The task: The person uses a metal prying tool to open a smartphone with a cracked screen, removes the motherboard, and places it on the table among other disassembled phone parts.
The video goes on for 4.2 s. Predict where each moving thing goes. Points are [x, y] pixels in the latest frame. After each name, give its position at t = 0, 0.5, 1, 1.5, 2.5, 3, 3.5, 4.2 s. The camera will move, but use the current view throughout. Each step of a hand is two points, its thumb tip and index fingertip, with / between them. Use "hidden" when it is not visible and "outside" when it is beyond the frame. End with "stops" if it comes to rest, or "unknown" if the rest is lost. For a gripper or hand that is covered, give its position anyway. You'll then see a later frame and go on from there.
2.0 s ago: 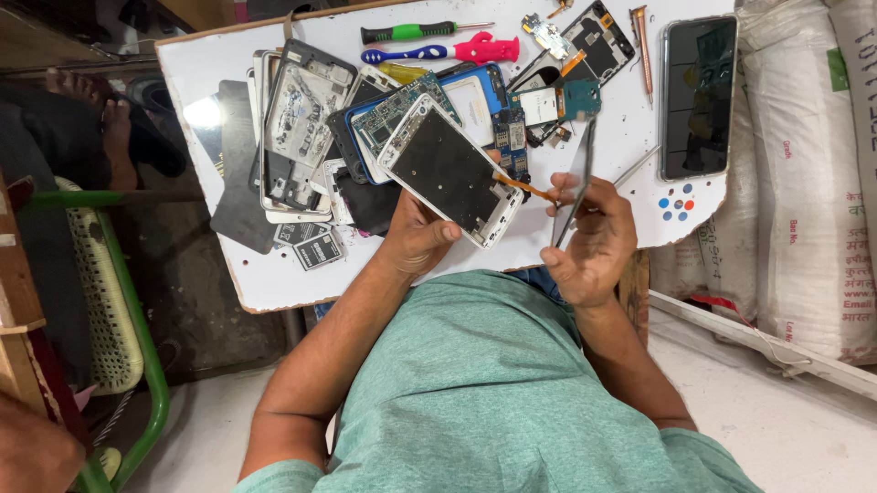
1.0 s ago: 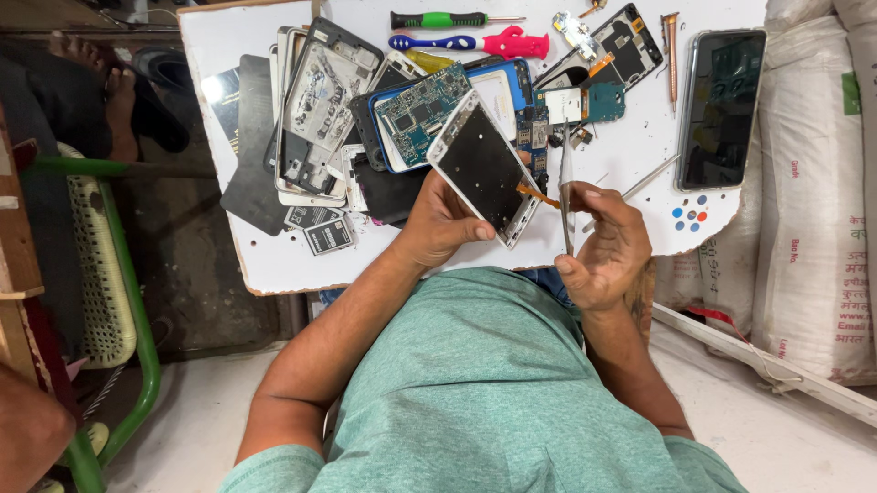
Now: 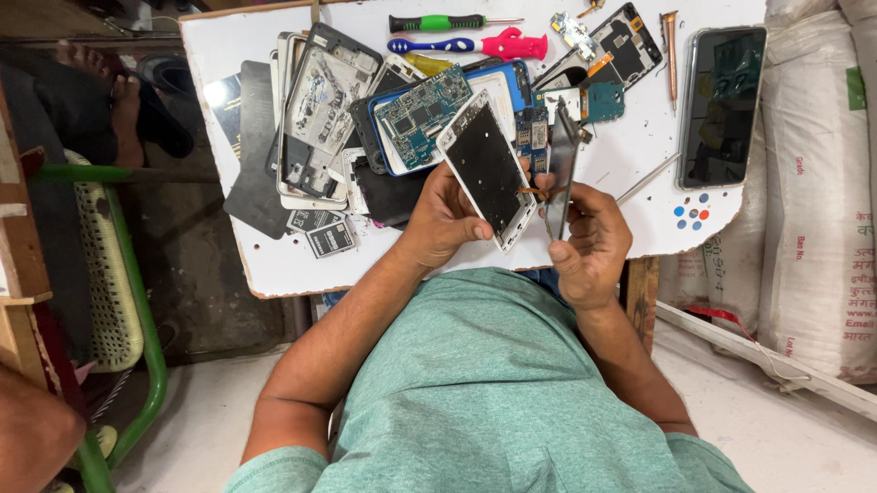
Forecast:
white phone frame: [486, 170] [489, 170] [495, 173] [494, 170] [551, 194] [568, 222] [593, 259] [592, 251]
cracked phone screen: [562, 171] [558, 176] [547, 183] [575, 175] [590, 183] [620, 156] [654, 195] [650, 187]
left hand: [493, 232]/[497, 154] [493, 236]/[500, 152] [503, 241]/[497, 151] [501, 239]/[497, 166] [542, 256]/[523, 187] [548, 277]/[537, 229] [547, 296]/[548, 260] [555, 289]/[554, 249]
right hand: [553, 244]/[564, 186] [566, 242]/[554, 186] [545, 247]/[560, 186] [603, 224]/[570, 171] [549, 252]/[583, 181] [568, 260]/[591, 189] [567, 277]/[585, 208] [593, 258]/[588, 195]

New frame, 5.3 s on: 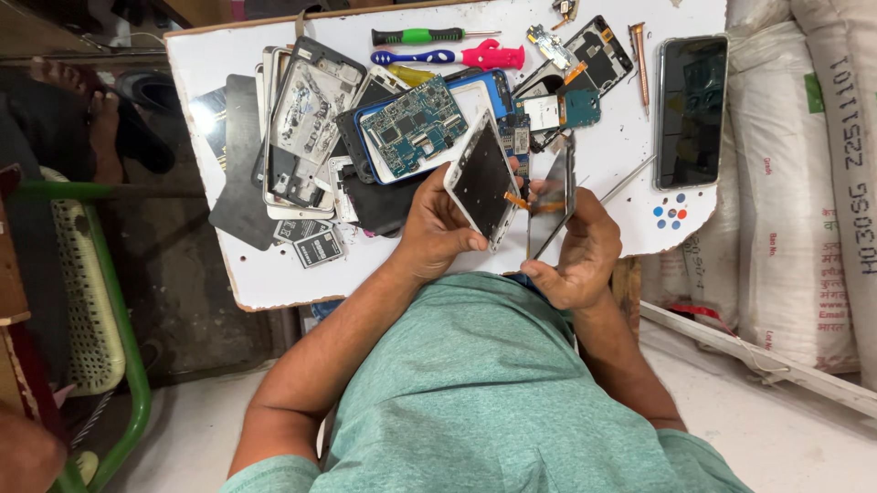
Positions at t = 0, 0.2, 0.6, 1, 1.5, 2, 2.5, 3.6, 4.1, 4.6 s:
white phone frame: [482, 178] [487, 186] [477, 184] [464, 184] [468, 188] [470, 191] [474, 190] [472, 190] [455, 179] [461, 182]
cracked phone screen: [551, 203] [543, 198] [518, 196] [512, 192] [511, 192] [509, 193] [502, 196] [482, 192] [464, 182] [463, 184]
left hand: [483, 244]/[487, 162] [490, 250]/[490, 178] [478, 245]/[485, 164] [459, 230]/[484, 169] [464, 234]/[485, 172] [469, 236]/[483, 171] [474, 240]/[485, 170] [469, 237]/[496, 173] [451, 220]/[485, 162] [448, 223]/[495, 174]
right hand: [523, 265]/[551, 189] [510, 262]/[548, 189] [505, 264]/[535, 195] [503, 260]/[534, 187] [495, 260]/[531, 186] [495, 259]/[529, 191] [495, 255]/[526, 188] [473, 254]/[504, 189] [456, 257]/[495, 184] [593, 202]/[582, 183]

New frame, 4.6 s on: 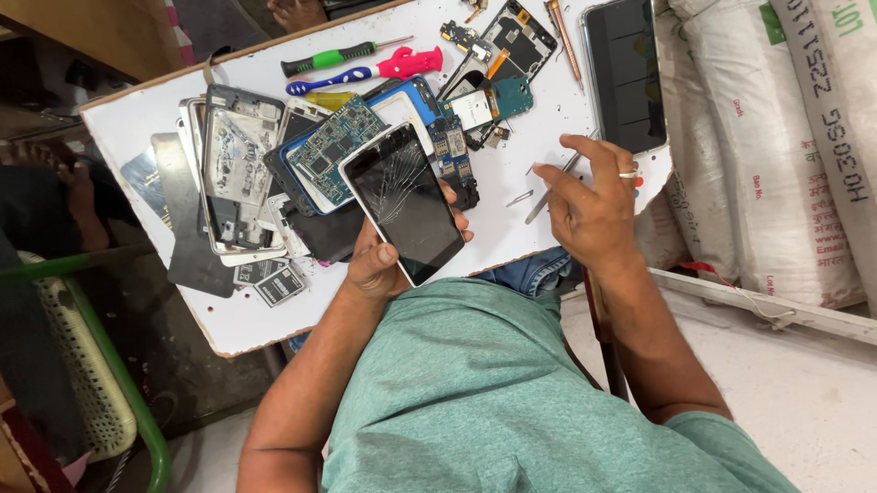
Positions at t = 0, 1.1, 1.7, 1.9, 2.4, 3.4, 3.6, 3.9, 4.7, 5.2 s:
white phone frame: [401, 204] [406, 202] [405, 203] [406, 203] [430, 225] [436, 241] [435, 241] [441, 241] [441, 231] [439, 220]
cracked phone screen: [404, 205] [409, 203] [408, 205] [408, 205] [432, 226] [438, 242] [437, 242] [444, 242] [443, 233] [441, 221]
small metal pin: hidden hidden hidden hidden hidden [456, 169] [455, 171] [459, 173] [474, 164] [483, 165]
left hand: [391, 251]/[439, 186] [400, 250]/[438, 179] [402, 250]/[437, 178] [400, 251]/[436, 179] [387, 259]/[453, 198] [389, 263]/[466, 214] [388, 262]/[464, 213] [404, 270]/[470, 219] [392, 251]/[468, 213] [391, 224]/[465, 203]
right hand: [556, 187]/[538, 171] [527, 178]/[541, 158] [526, 175]/[537, 158] [528, 175]/[541, 164] [536, 167]/[550, 161] [461, 179]/[471, 166] [461, 183]/[469, 170] [468, 182]/[472, 169] [486, 159]/[493, 149] [494, 161]/[499, 166]

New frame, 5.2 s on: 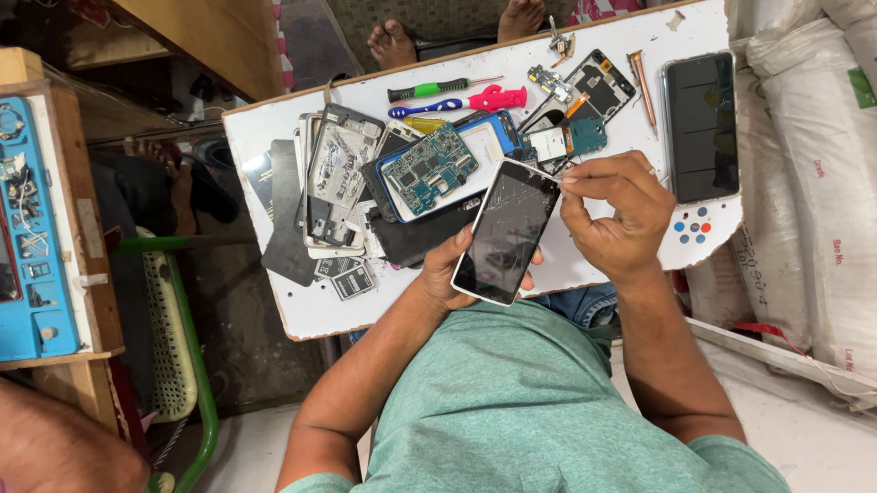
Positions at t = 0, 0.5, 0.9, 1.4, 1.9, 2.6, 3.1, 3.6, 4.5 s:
metal tweezers: [630, 196] [630, 196] [630, 196] [630, 196] [630, 196] [630, 196] [630, 196] [630, 196] [626, 219]
black smartphone in clear case: [702, 127] [702, 127] [702, 127] [702, 127] [702, 127] [702, 127] [703, 132] [685, 126] [675, 121]
small metal pin: [556, 185] [556, 205] [567, 241] [547, 256] [553, 255] [553, 265] [553, 264] [553, 261] [549, 256]
left hand: [464, 228]/[530, 221] [500, 255]/[526, 219] [528, 257]/[538, 222] [541, 253]/[543, 239] [546, 256]/[539, 240] [543, 258]/[538, 235] [540, 259]/[537, 237] [540, 257]/[537, 236] [537, 251]/[529, 231]
right hand: [566, 183]/[572, 187] [561, 208]/[570, 207] [570, 244]/[577, 245] [555, 257]/[561, 262] [555, 256]/[562, 263] [560, 270]/[565, 270] [676, 215]/[708, 181] [665, 194]/[683, 168] [639, 223]/[615, 221]

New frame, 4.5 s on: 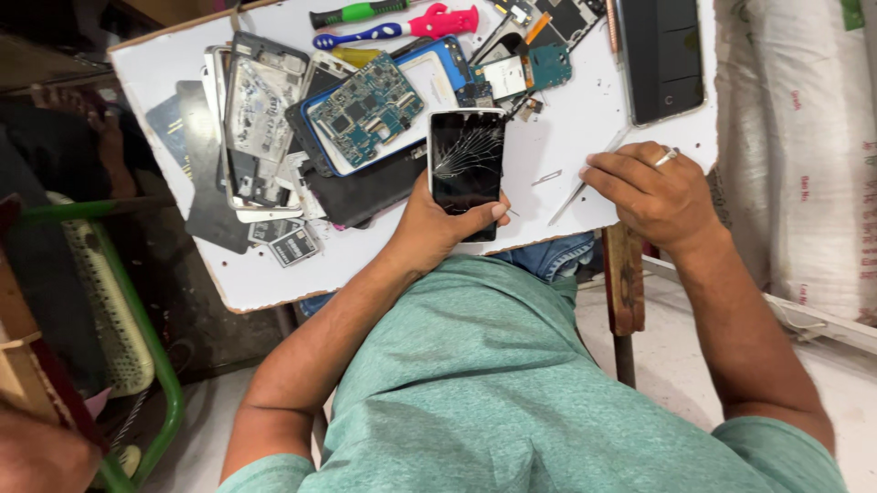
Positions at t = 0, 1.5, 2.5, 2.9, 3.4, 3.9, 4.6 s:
white phone frame: [465, 174] [457, 172] [459, 172] [461, 170] [491, 190] stops
cracked phone screen: [466, 175] [458, 174] [461, 173] [462, 172] [492, 192] stops
metal tweezers: [588, 178] [493, 212] [491, 222] [494, 219] [522, 170] [573, 114] [608, 101]
left hand: [501, 209]/[492, 186] [497, 200]/[478, 170] [498, 201]/[479, 172] [497, 199]/[479, 171] [475, 190]/[497, 160] [453, 167]/[504, 178] [471, 177]/[502, 169]
right hand: [614, 171]/[588, 170] [584, 183]/[583, 167] [570, 185]/[578, 173] [572, 183]/[582, 172] [604, 132]/[614, 123] [593, 100]/[610, 89] [583, 99]/[598, 88]

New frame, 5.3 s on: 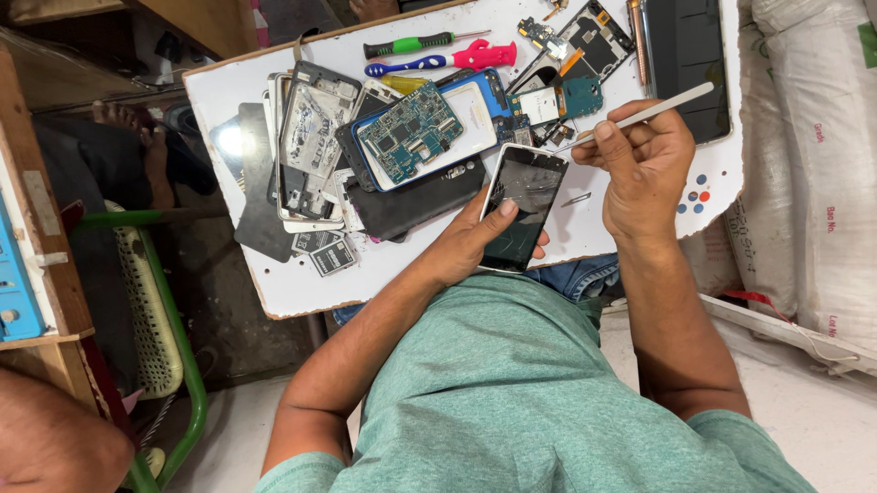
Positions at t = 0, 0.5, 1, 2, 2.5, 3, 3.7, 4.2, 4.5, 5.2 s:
metal tweezers: [640, 116] [630, 123] [629, 127] [619, 144] [618, 146] [620, 144] [621, 145] [672, 144] [587, 166] [585, 162]
left hand: [511, 202]/[530, 190] [517, 206]/[533, 191] [516, 204]/[530, 198] [524, 216]/[533, 198] [525, 216]/[534, 200] [527, 217]/[534, 200] [526, 216]/[534, 202] [513, 205]/[529, 201] [499, 200]/[534, 194] [506, 199]/[533, 191]
right hand: [603, 121]/[614, 115] [597, 125]/[608, 118] [593, 130]/[607, 118] [579, 142]/[597, 134] [578, 142]/[597, 135] [579, 141]/[597, 132] [579, 143]/[597, 135] [664, 140]/[644, 139] [546, 189]/[553, 172] [546, 177]/[551, 180]

